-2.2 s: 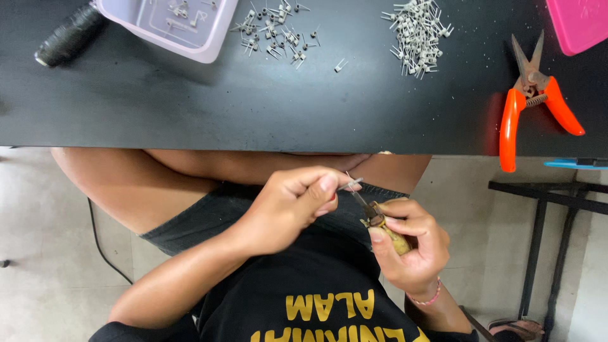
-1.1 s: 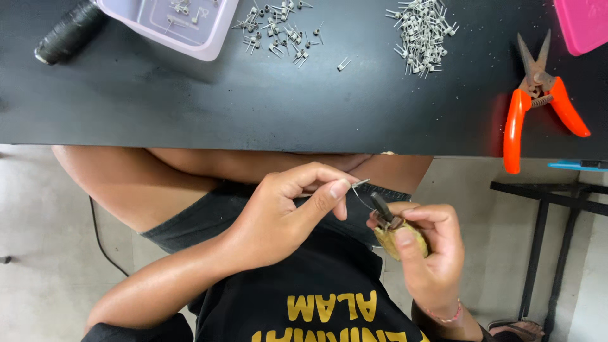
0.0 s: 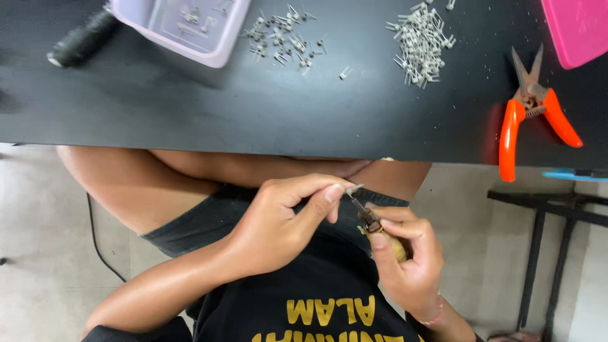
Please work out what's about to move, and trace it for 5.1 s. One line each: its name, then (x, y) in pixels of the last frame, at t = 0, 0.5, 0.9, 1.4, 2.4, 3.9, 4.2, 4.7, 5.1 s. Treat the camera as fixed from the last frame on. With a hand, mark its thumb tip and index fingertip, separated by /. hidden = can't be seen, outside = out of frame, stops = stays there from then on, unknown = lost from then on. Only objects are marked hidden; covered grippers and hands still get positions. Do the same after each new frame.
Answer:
yellow-handled pliers: (379, 232) (348, 228) (354, 242) stops
thin metal rod tool with dark handle: (344, 192) (176, 100) (10, 10) (149, 126) (224, 140) (257, 161) (259, 162) (264, 163) (320, 191)
small wire coil: (350, 191) (76, 63) (55, 3) stops
small wire coil: (344, 75) (344, 75) (344, 75) (339, 65) (330, 44) (334, 103) (334, 99) (334, 92) (363, 189)
left hand: (334, 188)/(352, 195) (35, 78)/(61, 60) outside (133, 136)/(151, 104) (211, 147)/(227, 122) (243, 168)/(263, 146) (245, 167)/(265, 146) (250, 168)/(269, 147) (306, 196)/(320, 186)
right hand: (378, 239)/(386, 229) (337, 231)/(344, 213) (360, 160)/(356, 166) (375, 63)/(362, 64) (360, 58)/(329, 45) (331, 111)/(325, 89) (326, 105)/(320, 97) (333, 87)/(332, 90) (366, 192)/(362, 190)

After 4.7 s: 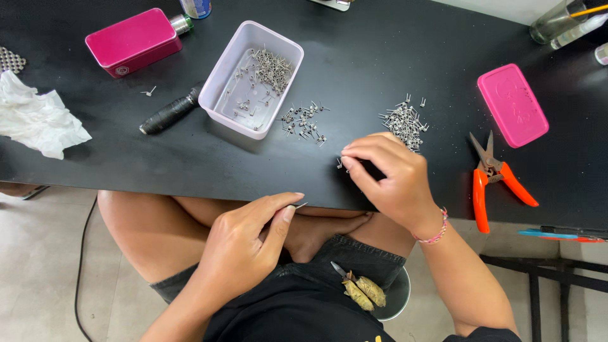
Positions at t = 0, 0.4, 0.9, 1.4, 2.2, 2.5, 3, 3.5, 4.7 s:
yellow-handled pliers: (359, 288) (359, 288) (359, 288) (359, 288) (360, 287) (393, 273) (389, 268) (386, 270) (377, 271)
thin metal rod tool with dark handle: (295, 208) (340, 229) (352, 257) (361, 256) (362, 231) (360, 226) (359, 223) (353, 222) (348, 229)
small wire coil: (343, 159) (369, 234) (378, 252) (371, 256) (365, 231) (364, 225) (361, 223) (356, 221) (351, 227)
left hand: (286, 211)/(298, 197) (330, 232)/(339, 226) (349, 259)/(355, 253) (361, 255)/(361, 255) (359, 228)/(358, 233) (354, 223)/(357, 233) (353, 225)/(356, 227) (352, 226)/(351, 194) (342, 231)/(353, 226)
right hand: (346, 155)/(345, 157) (373, 232)/(370, 231) (379, 256)/(386, 247) (370, 264)/(383, 255) (353, 290)/(351, 265) (407, 273)/(404, 255) (388, 269)/(397, 269) (382, 272)/(391, 269) (376, 275)/(384, 269)

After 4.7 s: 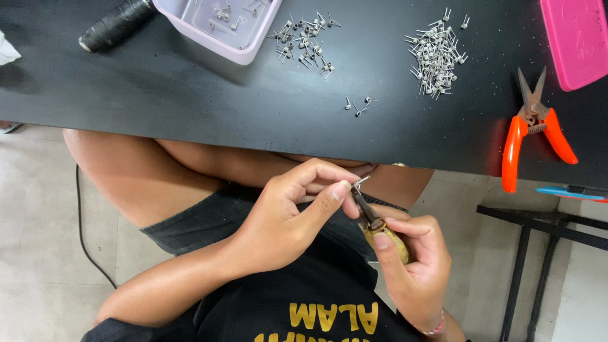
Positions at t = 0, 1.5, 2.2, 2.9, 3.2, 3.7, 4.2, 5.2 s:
yellow-handled pliers: (381, 234) (384, 229) (392, 232) (390, 236) (393, 236) (395, 235) (401, 239) (402, 236)
thin metal rod tool with dark handle: (351, 186) (359, 185) (364, 177) (364, 177) (354, 177) (357, 181) (372, 198) (359, 194)
small wire coil: (356, 185) (364, 184) (368, 177) (368, 177) (364, 177) (361, 181) (376, 197) (377, 193)
left hand: (345, 189)/(358, 183) (353, 188)/(362, 185) (357, 181)/(365, 169) (362, 179)/(364, 168) (358, 179)/(365, 165) (345, 185)/(358, 175) (370, 208)/(367, 194) (365, 204)/(375, 183)
right hand: (380, 237)/(389, 231) (391, 234)/(395, 229) (382, 236)/(400, 234) (384, 242)/(401, 240) (383, 241)/(400, 238) (383, 241)/(399, 238) (395, 244)/(410, 241) (394, 243)/(409, 237)

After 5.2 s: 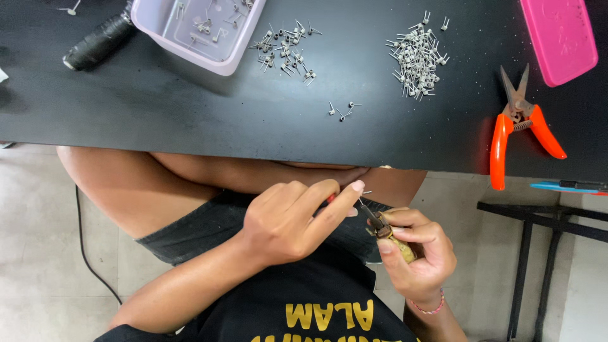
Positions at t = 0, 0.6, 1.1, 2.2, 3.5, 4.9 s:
yellow-handled pliers: (389, 237) (387, 233) (387, 234) (388, 234) (396, 246) (394, 260)
thin metal rod tool with dark handle: (343, 197) (343, 195) (352, 191) (354, 189) (332, 213) (340, 247)
small wire coil: (361, 196) (361, 193) (358, 190) (362, 188) (365, 212) (345, 251)
left hand: (350, 207)/(358, 185) (354, 206)/(346, 181) (338, 193)/(357, 187) (350, 188)/(357, 162) (358, 221)/(354, 212) (335, 243)/(339, 249)
right hand: (383, 244)/(398, 237) (382, 237)/(396, 235) (380, 238)/(394, 234) (381, 238)/(396, 235) (400, 249)/(407, 242) (386, 271)/(397, 260)

